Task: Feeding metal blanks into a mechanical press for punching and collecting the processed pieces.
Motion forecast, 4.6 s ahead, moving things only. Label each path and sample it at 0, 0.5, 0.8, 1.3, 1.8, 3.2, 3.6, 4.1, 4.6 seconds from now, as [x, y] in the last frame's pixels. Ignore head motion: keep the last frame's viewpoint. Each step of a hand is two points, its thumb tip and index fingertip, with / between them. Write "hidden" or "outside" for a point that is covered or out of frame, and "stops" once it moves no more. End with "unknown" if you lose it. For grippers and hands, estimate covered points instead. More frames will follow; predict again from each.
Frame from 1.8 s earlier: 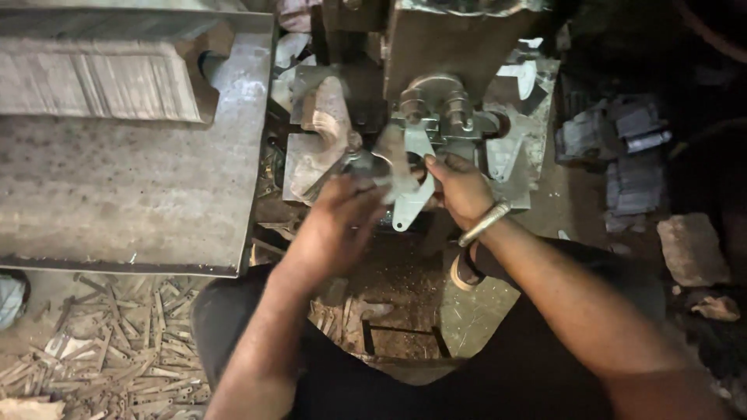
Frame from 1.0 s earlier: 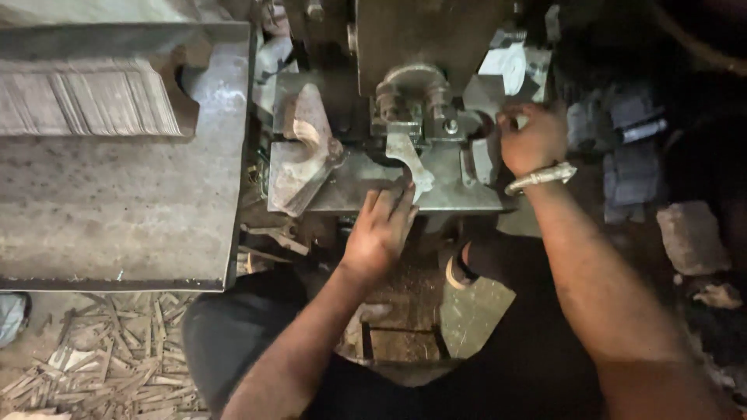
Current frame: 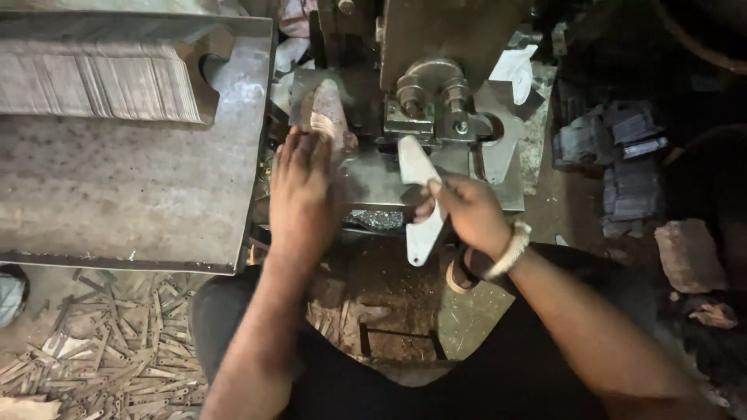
flat winged metal blank: [431, 198] [422, 178] [426, 183] [508, 165] [507, 133] [507, 133] [507, 133] hidden hidden
flat winged metal blank: [335, 132] [335, 132] [397, 170] [424, 171] [430, 170] [425, 180] [426, 192] [519, 132] [514, 135]
flat winged metal blank: hidden hidden hidden [343, 140] [343, 140] [343, 140] [413, 178] [430, 169] [436, 171]
left hand: [344, 178]/[333, 137] [334, 176]/[329, 147] [380, 212]/[384, 183] [421, 211]/[419, 183] [426, 215]/[424, 185] [345, 173]/[343, 146] [395, 225]/[404, 198] [427, 211]/[427, 184] [430, 214]/[431, 187]
right hand: [431, 193]/[425, 201] [426, 157]/[417, 169] [433, 162]/[425, 171] [516, 155]/[518, 153] [512, 134]/[519, 124] [427, 158]/[417, 168] [432, 168]/[432, 174] [526, 125]/[531, 122] [463, 185]/[458, 161]

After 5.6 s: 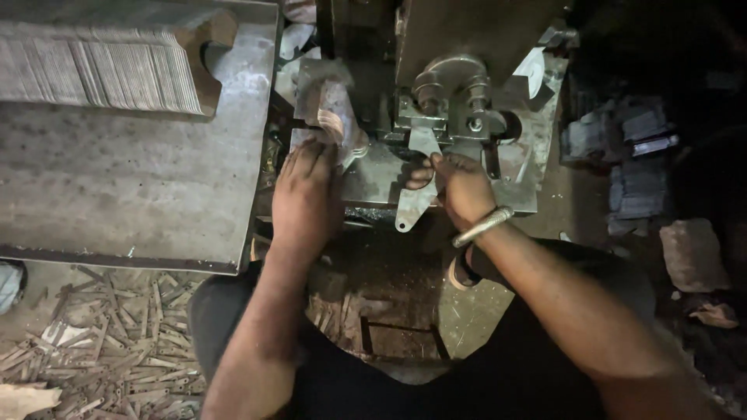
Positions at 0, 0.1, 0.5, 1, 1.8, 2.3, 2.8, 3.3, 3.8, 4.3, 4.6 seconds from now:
flat winged metal blank: [430, 177] [428, 179] [428, 178] [540, 150] [530, 133] [530, 133] [530, 133] [530, 133] hidden hidden hidden
flat winged metal blank: [348, 135] [348, 135] [388, 166] [446, 172] [437, 169] [441, 195] [433, 178] [437, 199] [532, 130] stops
flat winged metal blank: hidden hidden hidden [354, 140] [354, 140] [354, 140] [354, 140] [430, 182] [448, 170] stops
left hand: [333, 176]/[330, 144] [328, 176]/[330, 144] [375, 206]/[381, 180] [440, 212]/[440, 186] [433, 219]/[433, 197] [337, 168]/[331, 138] [344, 172]/[338, 144] [408, 225]/[417, 195] [441, 211]/[440, 183] stops
right hand: [435, 156]/[425, 165] [433, 157]/[424, 166] [435, 162]/[429, 169] [547, 140]/[547, 137] [444, 211]/[433, 175] [445, 181]/[433, 190] [437, 157]/[426, 164] [449, 175]/[445, 179] [543, 119]/[550, 117] [483, 166]/[529, 131] [480, 158]/[515, 147]

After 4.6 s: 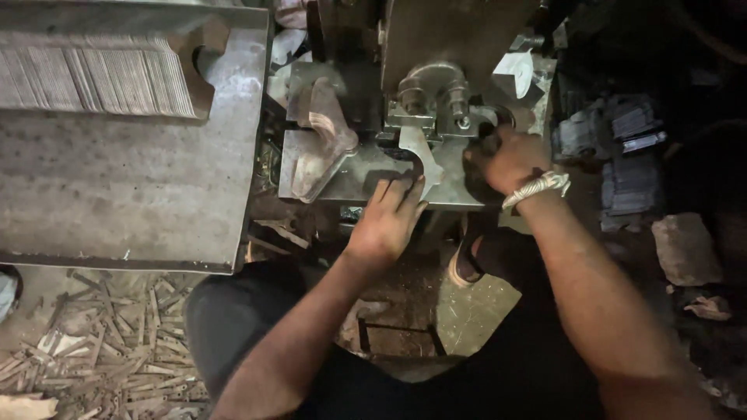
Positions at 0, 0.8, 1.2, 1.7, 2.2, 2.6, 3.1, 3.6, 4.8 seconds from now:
flat winged metal blank: [427, 167] [428, 194] [427, 185] [418, 176] [428, 193] [530, 135] [516, 127] stops
flat winged metal blank: [337, 138] [337, 138] [337, 138] [337, 138] [418, 173] [437, 168] [432, 167] [419, 206] [427, 189]
flat winged metal blank: hidden hidden hidden hidden [337, 141] [337, 141] [337, 141] [337, 141] [419, 172]
left hand: [422, 208]/[422, 177] [425, 230]/[424, 197] [324, 171]/[313, 141] [330, 172]/[323, 145] [403, 215]/[408, 190] [433, 204]/[432, 180] [428, 206]/[427, 181] [408, 228]/[400, 193] [403, 220]/[410, 195]
right hand: [465, 155]/[500, 142] [437, 226]/[429, 200] [430, 168]/[423, 181] [422, 147]/[418, 163] [438, 170]/[433, 172] [536, 127]/[536, 123] [502, 139]/[506, 126] [434, 219]/[422, 193] [440, 167]/[434, 166]

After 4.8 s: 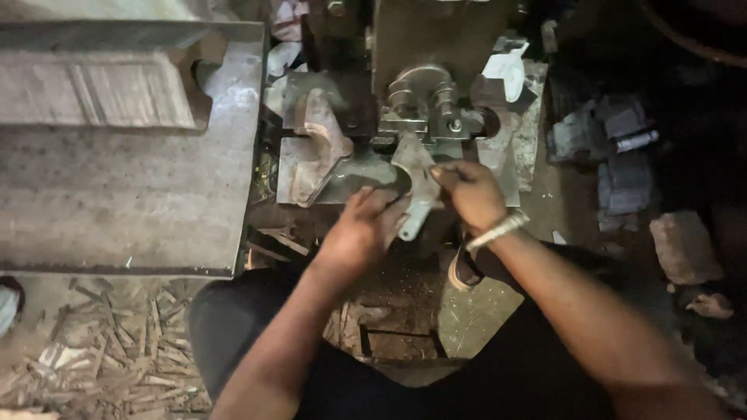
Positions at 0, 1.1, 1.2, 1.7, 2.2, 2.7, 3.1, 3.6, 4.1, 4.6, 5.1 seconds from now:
flat winged metal blank: [425, 195] [501, 135] [501, 135] [501, 135] [501, 135] [501, 135] [501, 135] hidden hidden hidden hidden
flat winged metal blank: [417, 178] [419, 166] [419, 165] [428, 180] [420, 183] [420, 182] [437, 203] [510, 133] stops
flat winged metal blank: [333, 145] [333, 145] [333, 145] [333, 145] [333, 145] [354, 157] [413, 177] [430, 170] [425, 170] [418, 201] [416, 177]
left hand: [401, 225]/[408, 200] [420, 214]/[419, 188] [421, 214]/[418, 190] [331, 178]/[321, 150] [332, 181]/[326, 155] [348, 188]/[347, 163] [401, 225]/[406, 198] [425, 211]/[423, 187] [424, 213]/[421, 187] [368, 198]/[363, 174] [334, 174]/[327, 151]
right hand: [437, 174]/[431, 174] [433, 204]/[425, 173] [428, 207]/[418, 173] [427, 184]/[421, 187] [423, 163]/[418, 170] [423, 163]/[414, 169] [448, 181]/[443, 179] [522, 121]/[528, 116] [449, 194]/[440, 170] [424, 206]/[421, 205] [421, 155]/[413, 165]

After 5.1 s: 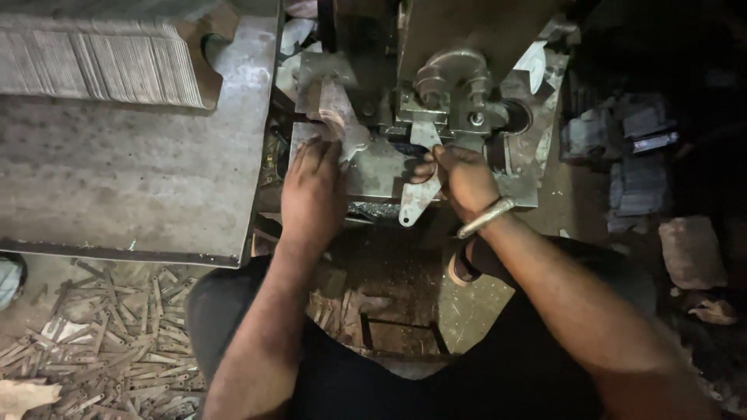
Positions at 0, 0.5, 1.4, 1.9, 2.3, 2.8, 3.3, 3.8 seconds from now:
flat winged metal blank: [431, 171] [433, 175] [547, 124] [547, 124] [547, 124] [547, 124] [547, 124] hidden
flat winged metal blank: [351, 133] [423, 175] [448, 166] [447, 179] [438, 184] [430, 172] [470, 190] [536, 127]
flat winged metal blank: hidden [354, 136] [354, 136] [354, 136] [354, 136] [354, 136] [446, 173] [445, 168]
left hand: [343, 168]/[336, 142] [403, 221]/[412, 194] [442, 209]/[443, 181] [443, 223]/[441, 190] [348, 174]/[337, 144] [350, 173]/[346, 146] [431, 214]/[436, 187] [438, 207]/[436, 179]
right hand: [437, 148]/[428, 158] [443, 159]/[437, 164] [542, 140]/[550, 126] [450, 214]/[439, 186] [444, 163]/[434, 170] [435, 148]/[425, 159] [489, 181]/[481, 176] [548, 113]/[557, 105]

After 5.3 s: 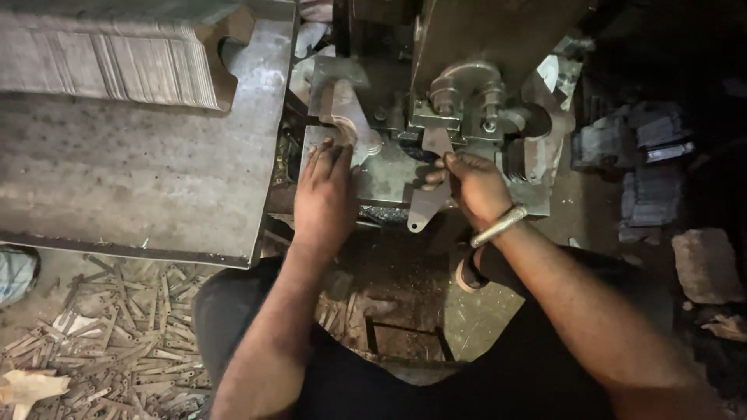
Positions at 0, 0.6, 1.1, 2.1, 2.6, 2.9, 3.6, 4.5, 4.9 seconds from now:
flat winged metal blank: [441, 178] [469, 200] [549, 134] [558, 129] [558, 129] [558, 129] hidden hidden hidden
flat winged metal blank: [361, 138] [450, 179] [453, 175] [455, 210] [444, 179] [445, 180] [561, 132] [569, 130] [569, 130]
flat winged metal blank: hidden [368, 140] [368, 140] [368, 140] [368, 140] [396, 163] [467, 167] [465, 193] [452, 189]
left hand: [350, 175]/[348, 144] [437, 225]/[443, 199] [448, 216]/[449, 188] [392, 187]/[385, 158] [357, 174]/[353, 146] [375, 189]/[377, 162] [456, 213]/[458, 183] [449, 226]/[448, 197] [363, 175]/[352, 149]
right hand: [449, 154]/[439, 164] [481, 186]/[476, 187] [564, 119]/[573, 114] [459, 214]/[456, 208] [453, 155]/[442, 164] [455, 158]/[445, 165] [577, 124]/[585, 119] [462, 218]/[452, 192] [457, 168]/[444, 174]

